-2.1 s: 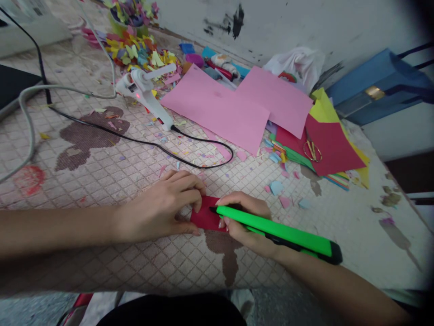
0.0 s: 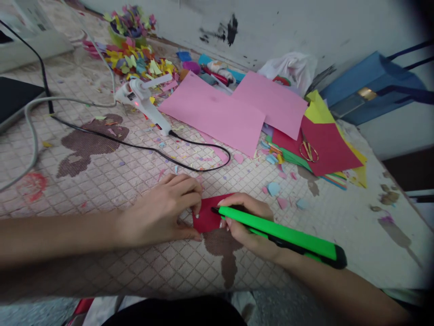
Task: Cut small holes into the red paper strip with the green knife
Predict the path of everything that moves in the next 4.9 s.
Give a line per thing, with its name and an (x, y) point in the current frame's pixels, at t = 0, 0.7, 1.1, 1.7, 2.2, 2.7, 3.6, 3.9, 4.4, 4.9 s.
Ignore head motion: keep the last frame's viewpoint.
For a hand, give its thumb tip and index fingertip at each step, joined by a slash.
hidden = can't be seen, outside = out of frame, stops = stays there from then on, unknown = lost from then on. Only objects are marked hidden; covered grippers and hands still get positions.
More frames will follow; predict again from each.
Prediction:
green utility knife: (279, 235) (273, 233) (279, 230) (277, 229) (275, 228) (273, 229) (281, 223) (286, 213) (282, 201) (290, 220)
left hand: (196, 232)/(195, 214) (198, 231)/(194, 215) (194, 226)/(197, 217) (200, 224)/(206, 209) (200, 217)/(205, 211) (200, 218)/(205, 211) (203, 223)/(207, 209) (195, 220)/(205, 210) (198, 228)/(203, 212) (192, 225)/(206, 210)
right hand: (229, 218)/(221, 210) (224, 217)/(217, 212) (230, 214)/(222, 206) (229, 214)/(222, 209) (228, 214)/(220, 207) (228, 216)/(219, 207) (233, 208)/(226, 203) (240, 198)/(235, 193) (242, 191)/(238, 186) (239, 206)/(234, 199)

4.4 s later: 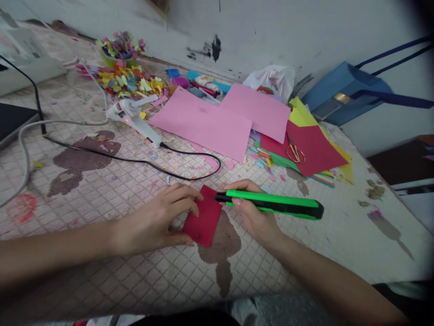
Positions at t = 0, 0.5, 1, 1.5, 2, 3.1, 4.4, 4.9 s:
green utility knife: (269, 204) (276, 221) (265, 207) (270, 234) (264, 235) (264, 235) (262, 237) (265, 235)
left hand: (192, 236)/(196, 220) (186, 234)/(199, 218) (181, 237)/(203, 214) (191, 233)/(203, 216) stops
right hand: (232, 197)/(228, 192) (229, 211)/(224, 205) (225, 204)/(221, 198) (224, 224)/(216, 218) (222, 225)/(212, 220) (222, 224)/(211, 221) (221, 229)/(207, 225) (221, 224)/(212, 222)

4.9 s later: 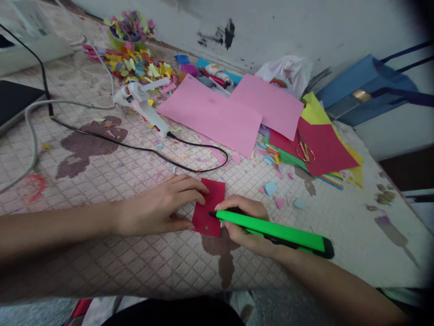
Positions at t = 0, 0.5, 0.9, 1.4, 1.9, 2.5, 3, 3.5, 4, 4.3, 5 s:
green utility knife: (272, 232) (271, 234) (277, 233) (273, 233) (276, 229) (272, 204) (267, 201) (275, 192) (276, 195) (274, 225) (268, 224)
small red paper strip: (209, 207) (209, 207) (209, 208) (209, 208) (209, 207) (209, 208) (204, 222) (202, 227) (200, 224) (196, 215) (196, 213)
left hand: (194, 223)/(206, 209) (195, 224)/(206, 210) (196, 224)/(206, 209) (196, 224)/(206, 209) (196, 223)/(207, 208) (191, 219)/(209, 202) (194, 205)/(200, 201) (186, 227)/(216, 212) (193, 242)/(211, 209) (194, 236)/(202, 200) (197, 235)/(202, 199)
right hand: (227, 217)/(217, 215) (226, 218)/(216, 216) (229, 219)/(221, 214) (226, 218)/(218, 215) (228, 216)/(220, 212) (234, 198)/(229, 192) (231, 200)/(227, 193) (245, 191)/(244, 183) (246, 195)/(244, 187) (227, 216)/(222, 210) (223, 216)/(215, 212)

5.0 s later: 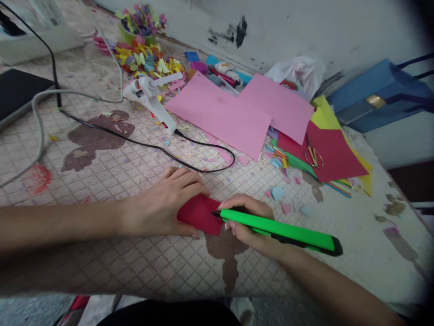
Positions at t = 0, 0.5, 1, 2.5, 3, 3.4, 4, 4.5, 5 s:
green utility knife: (277, 231) (275, 231) (276, 232) (277, 239) (276, 240) (280, 238) (277, 244) (282, 219) (282, 205)
left hand: (201, 236)/(208, 200) (201, 234)/(208, 202) (200, 233)/(208, 202) (200, 234)/(208, 201) (197, 225)/(209, 201) (197, 222)/(210, 202) (199, 223)/(209, 201) (199, 223)/(209, 201) (199, 206)/(197, 205)
right hand: (229, 219)/(222, 214) (230, 218)/(220, 213) (229, 219)/(219, 213) (229, 220)/(219, 215) (229, 221)/(218, 215) (231, 220)/(222, 215) (229, 222)/(219, 215) (236, 209)/(232, 202) (246, 199)/(243, 192)

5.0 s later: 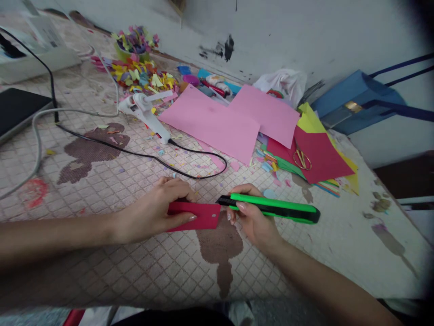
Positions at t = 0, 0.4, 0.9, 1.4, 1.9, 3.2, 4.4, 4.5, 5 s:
green utility knife: (269, 207) (268, 201) (266, 200) (265, 201) (263, 203) (253, 234) (243, 231) (245, 228) (250, 218)
small red paper strip: (193, 216) (190, 218) (195, 219) (195, 223) (199, 220) (200, 221) (198, 221) (203, 222) (206, 224)
left hand: (192, 212)/(191, 211) (194, 213)/(195, 222) (189, 214)/(199, 223) (189, 221)/(197, 225) (191, 220)/(204, 220) (191, 219)/(197, 221) (201, 245)/(201, 225) (203, 227)/(204, 225) (211, 222)/(200, 227)
right hand: (236, 203)/(234, 196) (241, 197)/(237, 190) (243, 193)/(232, 185) (243, 190)/(230, 188) (237, 192)/(229, 187) (220, 210)/(214, 193) (217, 212)/(220, 199) (218, 208)/(224, 197) (223, 202)/(228, 189)

